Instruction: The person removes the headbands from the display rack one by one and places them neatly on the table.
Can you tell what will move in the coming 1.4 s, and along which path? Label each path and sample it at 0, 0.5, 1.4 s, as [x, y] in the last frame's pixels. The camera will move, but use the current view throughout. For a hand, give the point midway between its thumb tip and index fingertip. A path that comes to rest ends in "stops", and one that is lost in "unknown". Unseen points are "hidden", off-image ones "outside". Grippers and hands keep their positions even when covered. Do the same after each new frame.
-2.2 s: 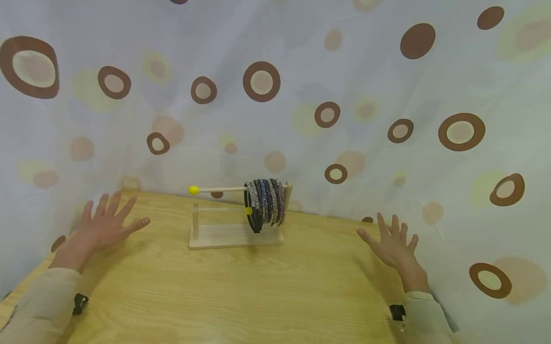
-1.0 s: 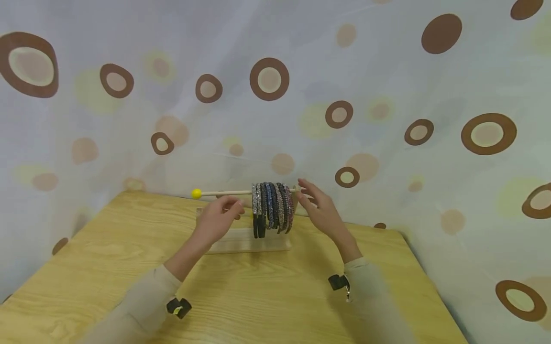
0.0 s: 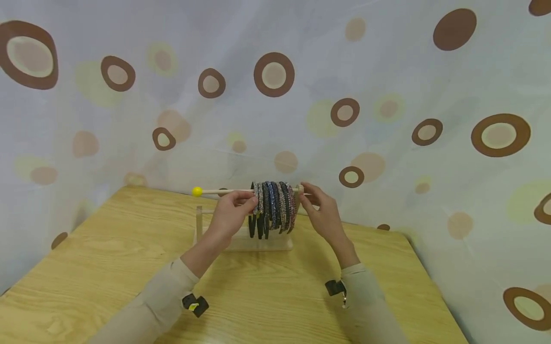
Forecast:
black headband with silver rhinestones: [255, 204] [254, 187] [240, 166]
left hand: [264, 196] [259, 195] [237, 175]

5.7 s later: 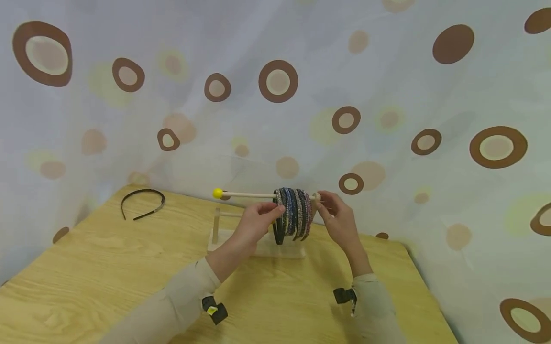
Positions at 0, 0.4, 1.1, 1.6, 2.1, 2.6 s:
black headband with silver rhinestones: hidden [278, 210] [274, 199] [273, 189] [268, 178] [260, 170]

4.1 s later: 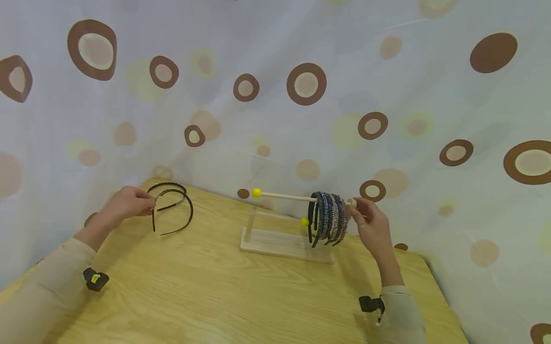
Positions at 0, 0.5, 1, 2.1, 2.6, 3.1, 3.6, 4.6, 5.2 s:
black headband with silver rhinestones: [172, 211] [150, 226] [139, 227] stops
black toothed headband with dark stones: [319, 217] [319, 217] [319, 217] [319, 217] [319, 217] [317, 216] [315, 204] [304, 170] [270, 157]
left hand: [167, 201] [138, 221] [131, 217] [280, 212] [319, 212] [328, 217] [322, 209] [294, 171] [254, 154]

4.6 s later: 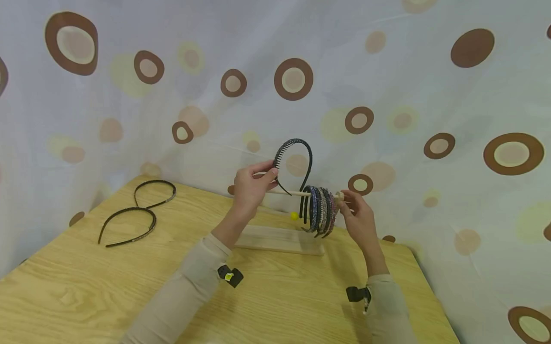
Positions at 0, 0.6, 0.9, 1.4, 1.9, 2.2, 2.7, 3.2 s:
black toothed headband with dark stones: [293, 165] [259, 153] [230, 159] [209, 183] [202, 199] [198, 203] [194, 205] [194, 205]
left hand: [283, 166] [243, 150] [217, 154] [200, 174] [195, 190] [191, 194] [184, 196] unknown

